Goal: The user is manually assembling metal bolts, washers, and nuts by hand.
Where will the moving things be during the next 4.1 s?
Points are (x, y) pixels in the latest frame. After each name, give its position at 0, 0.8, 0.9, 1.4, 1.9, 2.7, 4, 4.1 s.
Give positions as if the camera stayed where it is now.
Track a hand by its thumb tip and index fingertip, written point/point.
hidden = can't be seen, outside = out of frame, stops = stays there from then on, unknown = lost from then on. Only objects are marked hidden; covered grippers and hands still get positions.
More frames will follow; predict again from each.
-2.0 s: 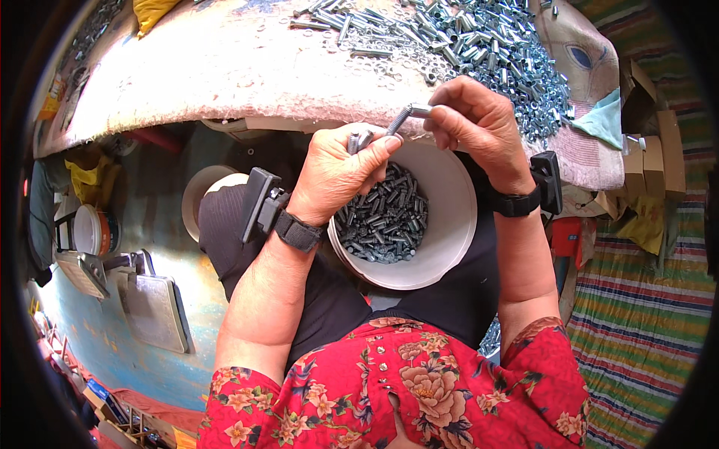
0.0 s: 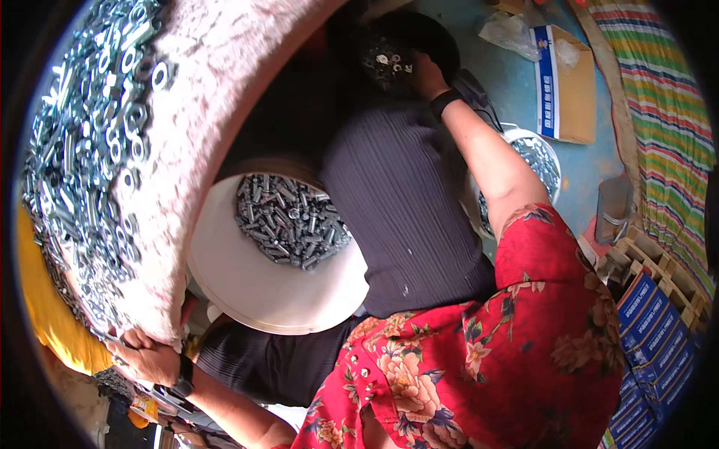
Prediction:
steel bolt: (103, 337) (116, 333) (114, 334) (112, 332) (107, 325) (106, 341) (129, 363) (129, 363)
handful of flat washers: (393, 64) hidden hidden hidden hidden outside hidden hidden
left hand: (107, 342)/(113, 327) (120, 349)/(127, 332) (119, 346)/(125, 331) (119, 345)/(124, 329) (119, 341)/(122, 325) (114, 349)/(115, 334) (137, 370)/(137, 358) (137, 370)/(138, 358)
right hand: (398, 71)/(407, 54) (427, 83)/(432, 70) (432, 83)/(437, 71) (455, 91)/(459, 82) (452, 86)/(454, 79) outside (120, 341)/(113, 346) (121, 342)/(113, 349)

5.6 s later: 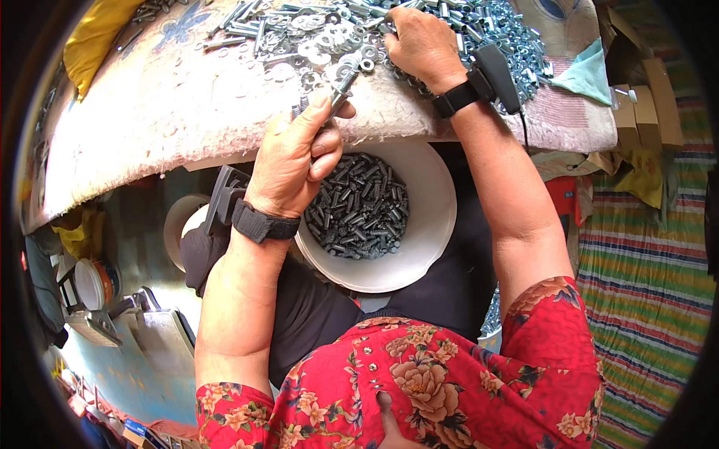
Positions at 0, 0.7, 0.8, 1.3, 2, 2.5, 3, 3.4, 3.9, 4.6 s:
steel bolt: (345, 85) (342, 88) (342, 91) (356, 105) (393, 164) (369, 135) (369, 170) hidden hidden hidden
steel bolt: (303, 104) (301, 107) (303, 107) (313, 116) (346, 159) (324, 139) (352, 145) (373, 149) (298, 98) (308, 95)
steel bolt: (295, 112) (293, 115) (295, 114) (303, 124) (334, 171) (314, 148) (321, 156) (327, 163) (263, 135) (272, 131)
metal sleeve: (338, 97) (335, 100) (336, 102) (349, 113) (384, 164) (362, 141) hidden hidden hidden hidden
hex nut: hidden hidden (411, 44) (374, 90) (418, 161) (378, 127) hidden hidden hidden hidden
left hand: (318, 93)/(344, 108) (317, 95)/(342, 110) (318, 95)/(344, 110) (334, 108)/(353, 118) (376, 174)/(380, 178) (350, 134)/(365, 157) (396, 202)/(400, 145) (364, 164)/(376, 170) (290, 119)/(306, 130) (300, 115)/(315, 124)
right hand: (392, 33)/(397, 27) (407, 46)/(413, 37) (410, 46)/(417, 39) (380, 104)/(382, 85) (441, 103)/(418, 89) (415, 166)/(414, 133) (395, 171)/(396, 157) (386, 135)/(384, 141) (370, 13)/(363, 9) (364, 5)/outside

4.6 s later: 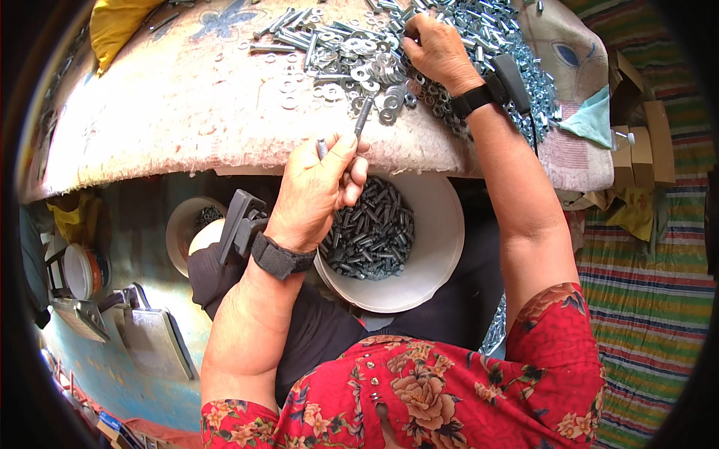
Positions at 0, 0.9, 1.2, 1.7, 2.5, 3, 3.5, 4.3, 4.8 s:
steel bolt: (362, 119) (406, 176) (396, 167) (330, 121) (382, 139) (427, 178) (440, 184) (447, 174) (443, 187)
steel bolt: (321, 148) (370, 180) (347, 189) (292, 157) (338, 162) (383, 186) (403, 192) (407, 182) (406, 191)
metal sleeve: hidden (415, 171) (387, 174) (329, 131) (378, 146) (420, 179) (433, 187) (439, 179) (436, 190)
flat washer: hidden hidden hidden hidden (405, 122) (453, 178) (440, 185) (445, 177) (441, 187)
hex nut: hidden hidden hidden hidden hidden hidden hidden (479, 161) (456, 183)
left hand: (352, 137)/(363, 148) (402, 183)/(406, 172) (383, 188)/(389, 175) (327, 144)/(342, 141) (373, 160)/(380, 159) (414, 191)/(418, 174) (434, 199)/(439, 188) (438, 185)/(441, 181) (436, 199)/(438, 194)
right hand: (407, 36)/(409, 29) (423, 161)/(424, 160) (386, 171)/(389, 170) (369, 111)/(367, 95) (410, 123)/(412, 123) (462, 171)/(456, 178) (447, 184)/(447, 178) (478, 169)/(475, 157) (459, 192)/(459, 178)

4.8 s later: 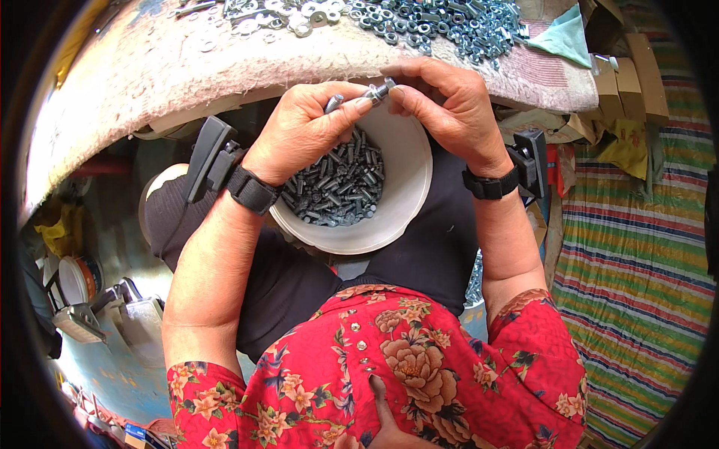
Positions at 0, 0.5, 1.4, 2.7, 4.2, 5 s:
steel bolt: (376, 93) (393, 113) (365, 117) hidden hidden hidden
steel bolt: (334, 104) (343, 124) (316, 127) (338, 103) (285, 89) (238, 76)
metal sleeve: hidden hidden hidden hidden (297, 83) (234, 84)
flat washer: (374, 94) (392, 113) (363, 119) hidden hidden hidden
hex nut: (389, 84) (404, 110) (371, 114) hidden hidden hidden
left hand: (368, 106)/(374, 104) (376, 126)/(386, 115) (353, 133)/(362, 122) (346, 111)/(354, 101) (274, 73)/(287, 78) (216, 70)/(246, 81)
right hand: (394, 94)/(392, 79) (479, 124)/(413, 70) (389, 115)/(401, 79) (442, 11)/(442, 4) (307, 31)/(321, 55) (272, 35)/(286, 30)

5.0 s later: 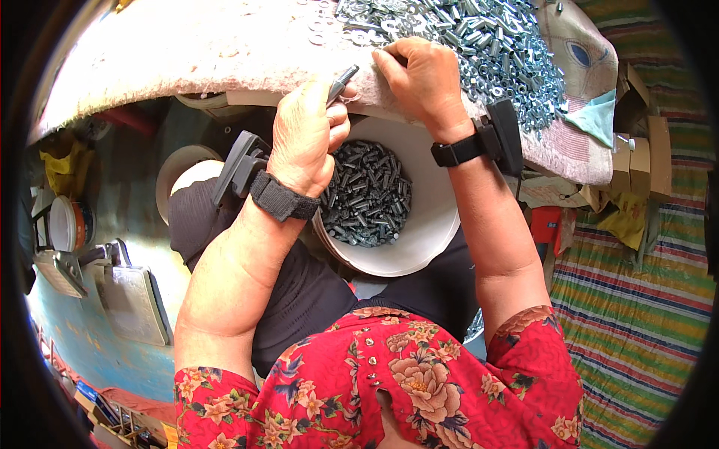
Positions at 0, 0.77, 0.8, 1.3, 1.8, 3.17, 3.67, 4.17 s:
steel bolt: (343, 82) (350, 84) (352, 82) (392, 89) (424, 121) (447, 138) (456, 162) (424, 117)
metal sleeve: (336, 89) (344, 92) (345, 89) (382, 96) (417, 124) hidden (447, 163) hidden
flat washer: hidden hidden hidden (411, 80) (430, 120) (443, 139) (452, 163) (420, 120)
hex nut: hidden hidden hidden hidden hidden (459, 134) (467, 162) (432, 115)
left hand: (323, 67)/(348, 90) (333, 72)/(356, 94) (334, 72)/(358, 94) (378, 71)/(390, 89) (424, 95)/(429, 113) (439, 146)/(437, 144) (438, 166)/(440, 161) (411, 129)/(417, 131)
right hand: (375, 54)/(386, 53) (387, 59)/(395, 60) (389, 57)/(396, 59) (420, 76)/(402, 63) (443, 120)/(442, 106) (463, 143)/(461, 127) (533, 104)/(496, 104) (446, 134)/(445, 111)

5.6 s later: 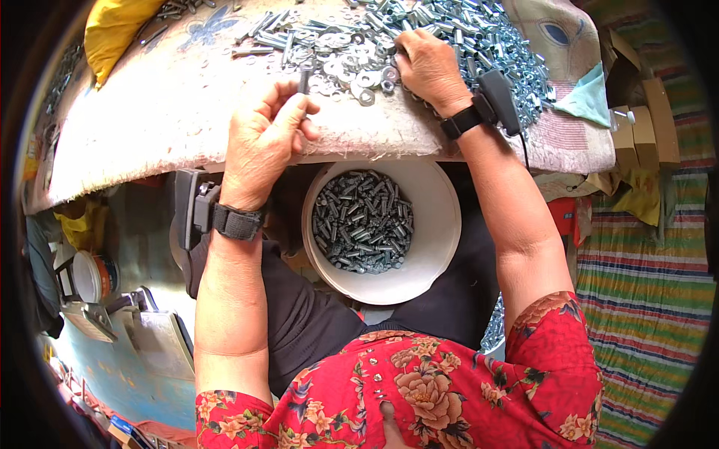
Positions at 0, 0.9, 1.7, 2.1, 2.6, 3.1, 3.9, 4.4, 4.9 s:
steel bolt: (303, 83) (347, 134) (253, 112) (249, 109) (325, 126) (397, 152) (407, 140) (397, 150) (399, 174)
metal sleeve: hidden (358, 123) (255, 121) (252, 118) (322, 131) hidden hidden hidden hidden
flat washer: hidden hidden hidden hidden (326, 116) (395, 154) (403, 145) (394, 152) (399, 176)
hex nut: hidden hidden hidden hidden hidden hidden (427, 125) (407, 143) (404, 173)
left hand: (303, 96)/(310, 90) (339, 150)/(342, 134) (264, 137)/(272, 117) (255, 127)/(262, 111) (319, 142)/(327, 124) (392, 167)/(396, 151) (399, 157)/(403, 153) (392, 164)/(398, 156) (395, 183)/(403, 181)
right hand: (400, 53)/(402, 42) (367, 123)/(364, 117) (303, 86)/(308, 74) (295, 77)/(303, 73) (333, 104)/(318, 105) (410, 150)/(388, 140) (430, 136)/(425, 121) (418, 147)/(407, 132) (410, 170)/(421, 166)

